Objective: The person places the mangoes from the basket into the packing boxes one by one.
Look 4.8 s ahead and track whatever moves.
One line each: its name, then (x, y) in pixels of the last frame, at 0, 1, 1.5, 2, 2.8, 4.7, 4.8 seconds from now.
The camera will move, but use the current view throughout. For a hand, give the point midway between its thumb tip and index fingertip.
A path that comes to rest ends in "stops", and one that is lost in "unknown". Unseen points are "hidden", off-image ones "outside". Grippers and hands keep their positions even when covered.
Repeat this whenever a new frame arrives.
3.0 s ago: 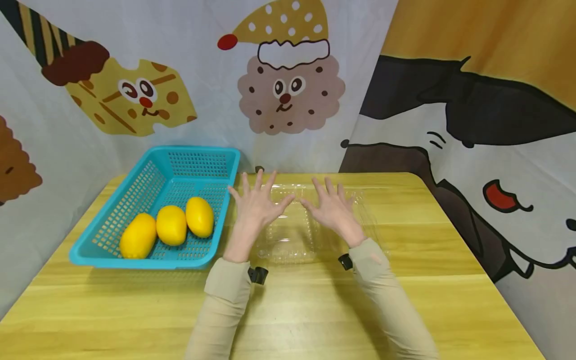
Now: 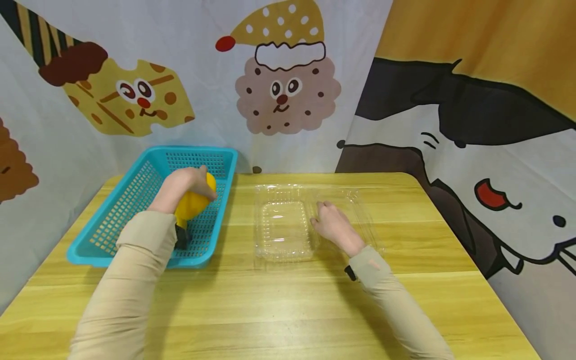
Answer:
yellow mango: (197, 198) (257, 187) (284, 199) (293, 210) stops
left hand: (209, 180) (269, 177) (293, 189) (303, 197) (296, 201) (177, 214) (178, 216)

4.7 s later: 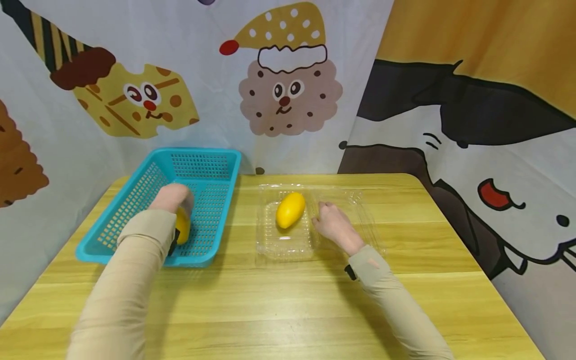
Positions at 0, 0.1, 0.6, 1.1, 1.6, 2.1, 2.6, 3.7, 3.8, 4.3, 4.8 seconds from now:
yellow mango: (181, 227) (181, 227) (185, 225) (191, 221) (196, 204) (213, 187) (250, 181) (274, 202) (274, 203) (274, 208) (273, 209)
left hand: (182, 214) (183, 216) (191, 225) (195, 215) (205, 191) (219, 171) (256, 167) (282, 189) (283, 190) (284, 191) (285, 185)

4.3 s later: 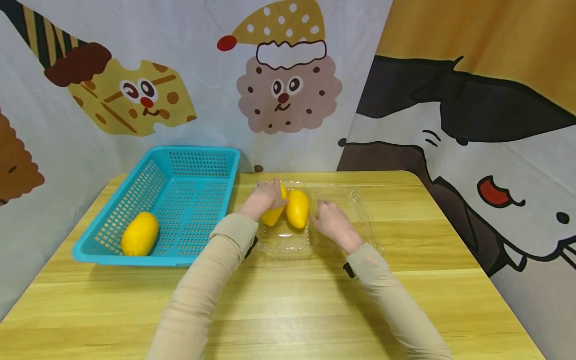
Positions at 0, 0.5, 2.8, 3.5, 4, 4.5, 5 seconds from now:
yellow mango: (140, 234) (140, 234) hidden hidden (166, 219) (187, 199) (224, 192)
left hand: (284, 189) (285, 183) (156, 214) (160, 225) (170, 214) (197, 192) (238, 178)

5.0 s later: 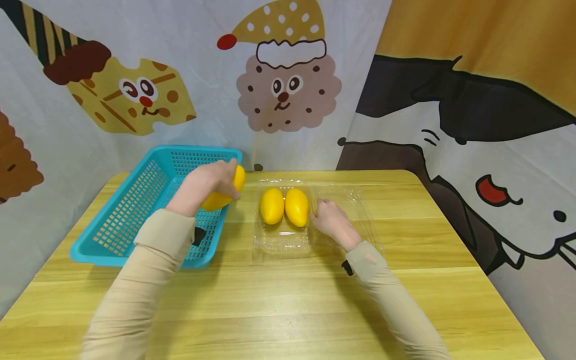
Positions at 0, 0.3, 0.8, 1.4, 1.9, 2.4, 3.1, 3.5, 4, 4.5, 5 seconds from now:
yellow mango: (224, 190) (243, 192) (277, 209) (286, 228) (286, 233) stops
clear plastic clamshell box: (309, 220) (309, 220) (309, 220) (309, 220) (309, 220) (309, 220) (309, 220) (312, 218) (311, 213) (299, 213) (289, 215)
left hand: (237, 177) (257, 183) (288, 208) (297, 227) (300, 230) (261, 205) (256, 211) (257, 212) (258, 213) (259, 214) (255, 210)
right hand: (316, 208) (316, 209) (316, 208) (316, 210) (316, 210) (328, 201) (368, 214) (379, 215) (375, 182) (336, 167) (313, 194)

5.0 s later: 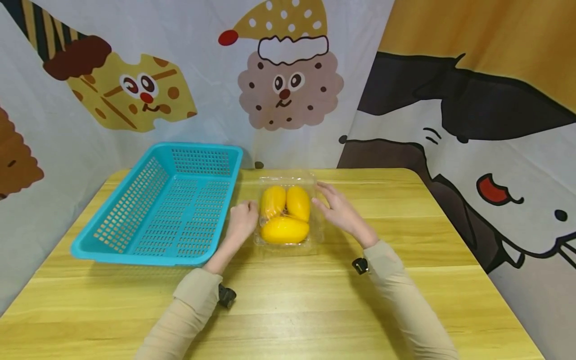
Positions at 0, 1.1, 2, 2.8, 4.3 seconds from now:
left hand: (256, 208) (258, 236) (266, 243) (272, 237) unknown

